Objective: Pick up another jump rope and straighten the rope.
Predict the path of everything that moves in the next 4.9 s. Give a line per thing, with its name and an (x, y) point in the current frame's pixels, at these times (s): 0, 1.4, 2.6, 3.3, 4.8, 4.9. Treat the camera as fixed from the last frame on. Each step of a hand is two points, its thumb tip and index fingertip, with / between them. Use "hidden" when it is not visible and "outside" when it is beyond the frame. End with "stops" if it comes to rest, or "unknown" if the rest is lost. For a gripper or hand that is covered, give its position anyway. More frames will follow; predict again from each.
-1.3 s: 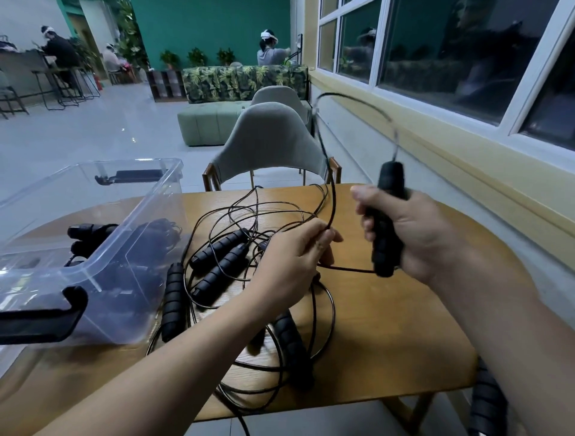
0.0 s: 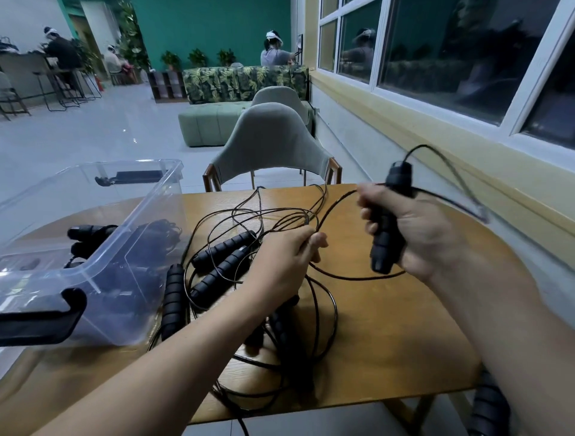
black jump rope with foam handles: (390, 218) (354, 241) (384, 224) (338, 247) (378, 219) (389, 213)
left hand: (320, 233)/(324, 247) (310, 231)/(313, 240) (310, 233)/(308, 241) (304, 235)/(304, 241) (318, 239)/(310, 246) (321, 238)/(314, 245)
right hand: (361, 190)/(363, 193) (321, 219)/(323, 222) (356, 193)/(362, 199) (309, 218)/(310, 227) (350, 188)/(353, 194) (364, 183)/(370, 188)

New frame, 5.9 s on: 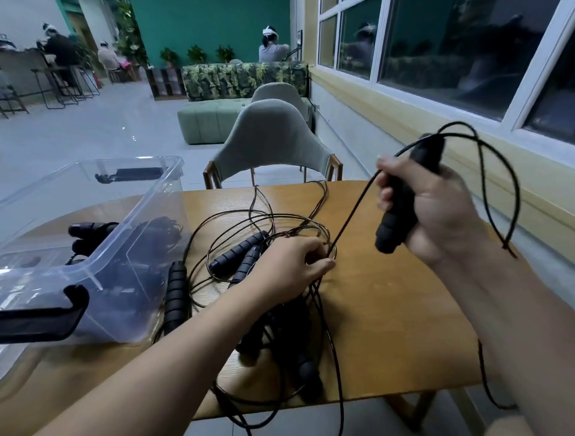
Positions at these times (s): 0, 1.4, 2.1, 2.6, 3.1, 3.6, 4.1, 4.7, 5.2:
black jump rope with foam handles: (406, 196) (373, 212) (371, 215) (341, 231) (398, 185) (350, 228) (348, 226) (365, 216) (436, 171)
left hand: (334, 259)/(321, 263) (331, 235)/(311, 241) (326, 242)/(294, 248) (316, 234)/(308, 248) (317, 236)/(302, 252) (327, 245)/(305, 255) (319, 221)/(323, 244) (332, 223)/(330, 236) (334, 266)/(322, 268)
right hand: (379, 163)/(389, 174) (343, 186)/(347, 191) (345, 183)/(350, 191) (311, 208)/(318, 220) (378, 146)/(387, 158) (320, 201)/(326, 204) (317, 201)/(323, 209) (332, 186)/(338, 194) (416, 127)/(428, 135)

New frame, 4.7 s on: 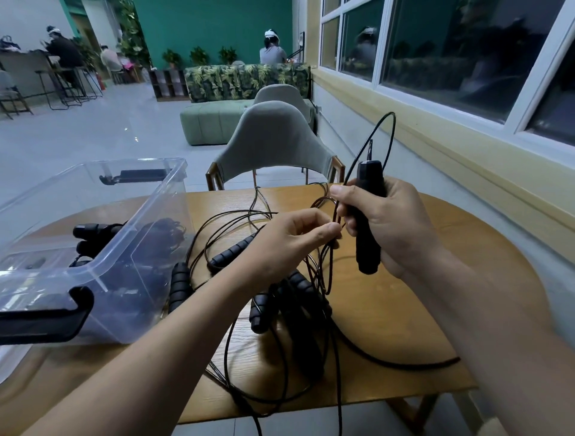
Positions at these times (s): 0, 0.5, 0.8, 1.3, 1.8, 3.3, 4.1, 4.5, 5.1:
black jump rope with foam handles: (368, 219) (440, 175) (394, 215) (352, 255) (409, 210) (394, 236) (372, 287) (374, 281) (417, 223)
left hand: (335, 226)/(334, 238) (337, 269)/(324, 271) (331, 237)/(329, 257) (324, 222)/(317, 247) (340, 246)/(334, 272) (341, 249)/(347, 277) (314, 229)/(315, 240) (304, 215)/(314, 229) (382, 326)/(375, 334)
right hand: (335, 189)/(341, 197) (420, 131)/(432, 138) (370, 170)/(366, 183) (322, 215)/(328, 224) (392, 171)/(401, 177) (358, 205)/(369, 208) (326, 267)/(329, 270) (331, 265)/(348, 268) (395, 176)/(398, 187)

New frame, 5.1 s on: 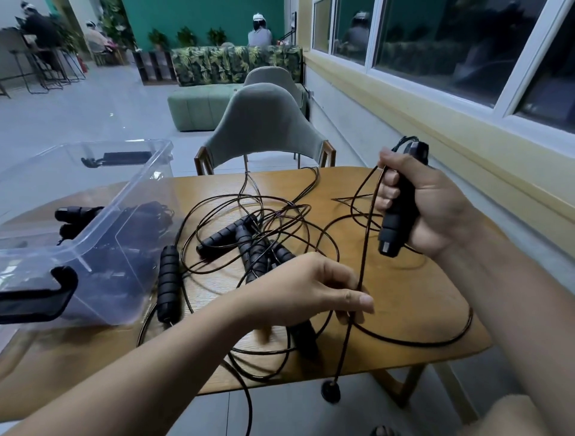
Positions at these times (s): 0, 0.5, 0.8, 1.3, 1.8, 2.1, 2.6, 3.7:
black jump rope with foam handles: (402, 200) (359, 267) (336, 297) (368, 239) (396, 214) (362, 244) (326, 259) (314, 217)
left hand: (365, 301)/(359, 309) (307, 214)/(315, 227) (287, 196)/(299, 206) (321, 217)/(338, 255) (354, 264)/(351, 272) (331, 226)/(329, 235) (321, 221)/(321, 220) (295, 196)/(291, 199)
right hand: (381, 153)/(384, 165) (315, 243)/(317, 251) (289, 290)/(298, 292) (331, 206)/(343, 219) (370, 166)/(375, 177) (360, 182)/(336, 209) (331, 214)/(310, 223) (305, 251)/(323, 205)

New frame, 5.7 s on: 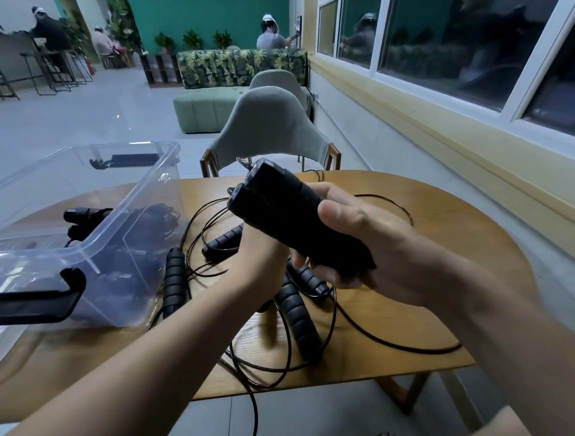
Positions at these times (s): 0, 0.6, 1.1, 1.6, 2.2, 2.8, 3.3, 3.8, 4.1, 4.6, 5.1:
black jump rope with foam handles: hidden hidden (363, 194) (363, 183) (358, 278) (366, 227) (381, 177) (375, 181) (360, 247) (376, 295) (376, 188)

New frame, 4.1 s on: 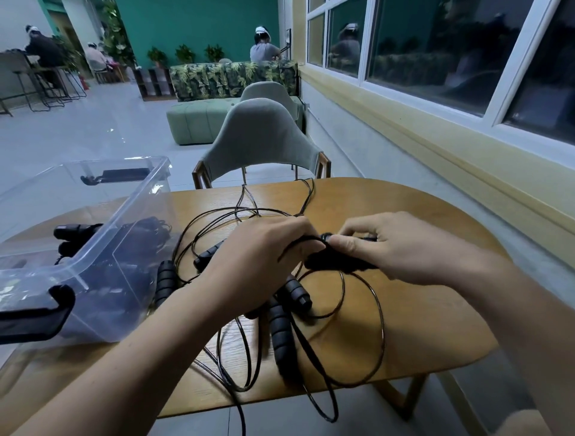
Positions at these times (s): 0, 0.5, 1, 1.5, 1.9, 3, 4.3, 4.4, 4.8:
black jump rope with foam handles: (343, 254) (358, 300) (354, 198) (358, 184) (344, 202) (339, 240) (364, 195) (365, 221) (364, 301)
left hand: (318, 241)/(311, 243) (330, 249)/(321, 251) (336, 246)/(332, 259) (344, 265)/(322, 271) (322, 248)/(310, 253) (311, 248)/(308, 264) (312, 240)/(295, 246) (312, 239)/(295, 243) (322, 247)/(309, 240)
right hand: (333, 234)/(344, 252) (349, 260)/(362, 291) (362, 166)/(341, 217) (380, 181)/(368, 175) (356, 206)/(348, 193) (367, 215)/(333, 251) (370, 202)/(383, 194) (371, 224)/(382, 218) (373, 289)/(379, 288)

